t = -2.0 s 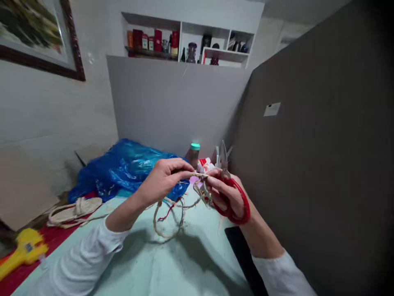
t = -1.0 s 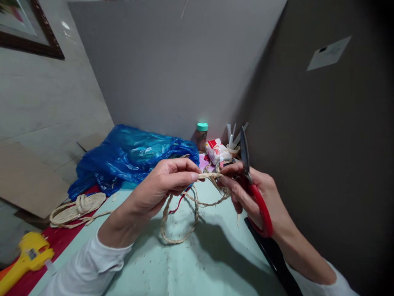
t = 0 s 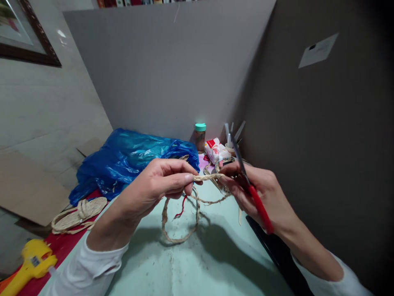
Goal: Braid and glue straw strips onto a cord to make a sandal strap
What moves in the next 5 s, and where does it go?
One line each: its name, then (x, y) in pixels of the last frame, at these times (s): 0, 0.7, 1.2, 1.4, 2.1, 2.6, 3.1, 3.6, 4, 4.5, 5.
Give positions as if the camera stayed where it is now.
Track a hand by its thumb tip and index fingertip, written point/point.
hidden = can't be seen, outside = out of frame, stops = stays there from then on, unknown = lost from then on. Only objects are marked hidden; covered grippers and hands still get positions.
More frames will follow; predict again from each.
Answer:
red-handled scissors: (249, 185) (231, 183) (231, 183) (231, 185) (280, 176) (265, 191) (259, 191) (238, 193) (230, 191) (233, 196) (230, 198)
braided straw cord: (196, 198) (194, 200) (196, 201) (196, 200) (196, 197) (214, 218) (207, 211) (199, 203) (194, 204) (192, 206) (193, 208)
left hand: (198, 177)/(199, 183) (195, 171)/(195, 177) (196, 170)/(198, 185) (195, 170)/(198, 183) (203, 184)/(208, 184) (213, 193)/(229, 196) (209, 184)/(211, 188) (206, 185)/(205, 186) (199, 187)/(202, 187) (194, 192)/(194, 196) (193, 195)/(195, 201)
right hand: (222, 180)/(223, 182) (231, 177)/(224, 157) (234, 180)/(224, 170) (238, 178)/(226, 174) (241, 168)/(239, 171) (227, 197)/(224, 200) (221, 195)/(228, 194) (219, 193)/(226, 194) (223, 193)/(220, 185) (228, 198)/(225, 186) (229, 196)/(230, 199)

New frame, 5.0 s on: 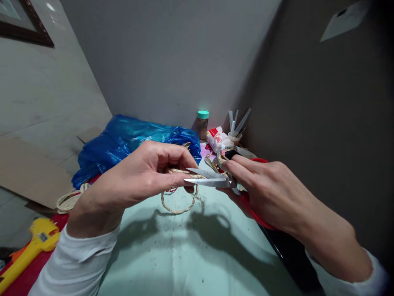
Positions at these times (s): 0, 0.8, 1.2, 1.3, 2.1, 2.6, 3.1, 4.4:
red-handled scissors: (233, 183) (227, 180) (252, 175) (252, 176) (270, 165) (261, 168) (248, 170) (236, 167)
braided straw cord: (195, 191) (196, 191) (197, 184) (197, 186) (203, 194) (204, 192) (198, 184) (194, 180)
left hand: (196, 176)/(198, 182) (195, 175)/(194, 181) (196, 168)/(202, 169) (201, 172)/(208, 172) (204, 166)/(207, 175) (214, 165)/(217, 172) (202, 153)/(194, 162) (200, 154)/(193, 164)
right hand: (232, 180)/(233, 183) (236, 174)/(231, 181) (223, 179)/(240, 184) (220, 183)/(238, 186) (238, 175)/(238, 183) (229, 174)/(235, 181) (226, 168)/(234, 174) (236, 162)/(232, 156)

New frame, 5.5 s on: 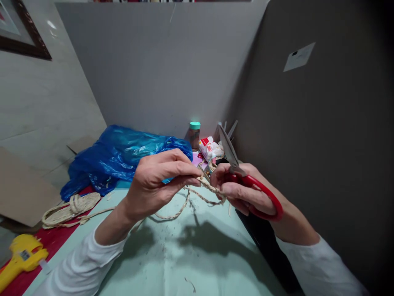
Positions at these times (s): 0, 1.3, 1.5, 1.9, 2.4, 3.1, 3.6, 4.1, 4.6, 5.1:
red-handled scissors: (240, 174) (228, 205) (228, 207) (224, 204) (220, 205) (250, 172) (241, 173) (237, 174) (233, 174) (221, 171)
braided straw cord: (190, 193) (188, 211) (188, 211) (189, 211) (189, 208) (187, 197) (187, 199) (191, 200) (188, 188) (185, 185)
left hand: (201, 180)/(208, 177) (200, 184)/(181, 178) (198, 186)/(180, 178) (193, 180)/(180, 177) (195, 183)/(181, 178) (192, 169)/(197, 169) (195, 172)/(200, 178) (202, 181)/(202, 184) (196, 170)/(191, 172) (190, 161)/(186, 166)
right hand: (218, 188)/(219, 192) (210, 243)/(207, 215) (208, 243)/(207, 217) (205, 222)/(217, 212) (208, 211)/(224, 219) (220, 180)/(213, 184) (211, 181)/(212, 186) (209, 179)/(215, 185) (213, 171)/(215, 170) (227, 164)/(219, 156)

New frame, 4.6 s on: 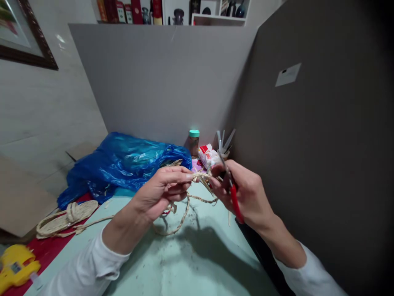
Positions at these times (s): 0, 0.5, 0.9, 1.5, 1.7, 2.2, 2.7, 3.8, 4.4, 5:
red-handled scissors: (231, 183) (220, 179) (221, 181) (220, 181) (219, 180) (218, 181) (219, 184) (241, 185) (241, 188) (229, 207)
braided straw cord: (188, 197) (184, 193) (187, 194) (190, 195) (190, 196) (192, 199) (191, 198) (191, 204) (184, 203) (183, 205)
left hand: (196, 179)/(190, 180) (190, 170)/(186, 175) (192, 175)/(193, 176) (201, 177)/(197, 175) (203, 174)/(199, 174) (205, 174)/(202, 178) (202, 181)/(208, 179) (196, 179)/(201, 180) (190, 186)/(187, 188) (187, 194)/(180, 190)
right hand: (212, 180)/(214, 178) (225, 172)/(218, 164) (226, 171)/(218, 164) (217, 176)/(215, 168) (214, 178)/(213, 173) (217, 176)/(217, 173) (220, 178)/(219, 184) (215, 200)/(224, 200) (216, 209)/(223, 195) (206, 246)/(211, 212)

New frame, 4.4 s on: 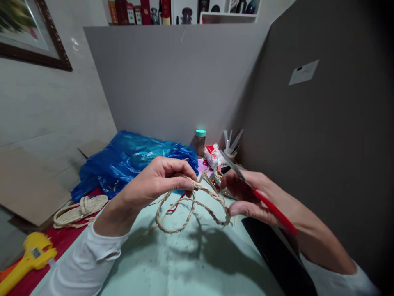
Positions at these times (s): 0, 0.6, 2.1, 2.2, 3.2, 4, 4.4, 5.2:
red-handled scissors: (251, 188) (238, 207) (244, 186) (243, 191) (232, 192) (221, 190) (221, 193) (224, 194)
braided straw cord: (193, 201) (191, 203) (195, 203) (196, 203) (199, 202) (192, 199) (192, 203) (194, 210)
left hand: (199, 185)/(196, 187) (195, 192)/(189, 188) (203, 176)/(206, 177) (203, 176)/(205, 175) (206, 181)/(208, 183) (199, 176)/(201, 183) (200, 179)/(200, 188) (207, 196)/(205, 201)
right hand: (224, 209)/(231, 195) (215, 245)/(219, 212) (217, 201)/(228, 202) (215, 200)/(229, 202) (205, 191)/(216, 195) (204, 200)/(215, 190) (208, 196)/(215, 196) (213, 187)/(220, 195)

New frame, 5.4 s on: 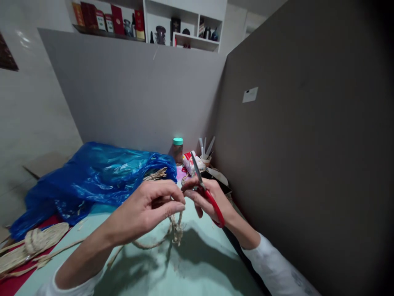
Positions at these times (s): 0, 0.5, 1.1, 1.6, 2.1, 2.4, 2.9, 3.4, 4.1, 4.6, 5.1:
red-handled scissors: (205, 191) (199, 195) (209, 192) (207, 194) (214, 192) (212, 194) (210, 199) (211, 199) (203, 223) stops
braided straw cord: (173, 226) (175, 215) (173, 208) (171, 207) (172, 208) (172, 208) (172, 210) (167, 220) (161, 219) stops
left hand: (186, 202)/(182, 210) (175, 189)/(177, 192) (179, 194)/(184, 199) (179, 190)/(183, 194) (178, 193)/(183, 195) (185, 196)/(186, 199) (184, 195)/(184, 200) (174, 198)/(176, 200) (171, 199)/(165, 203) (169, 198)/(169, 199) (173, 201)/(172, 201)
right hand: (185, 192)/(186, 195) (179, 205)/(182, 200) (193, 193)/(195, 198) (190, 198)/(193, 199) (195, 193)/(195, 195) (192, 199)/(195, 201) (190, 205)/(192, 206) (192, 214)/(194, 211) (187, 259)/(187, 243) (185, 260)/(186, 240) (185, 258)/(186, 240)

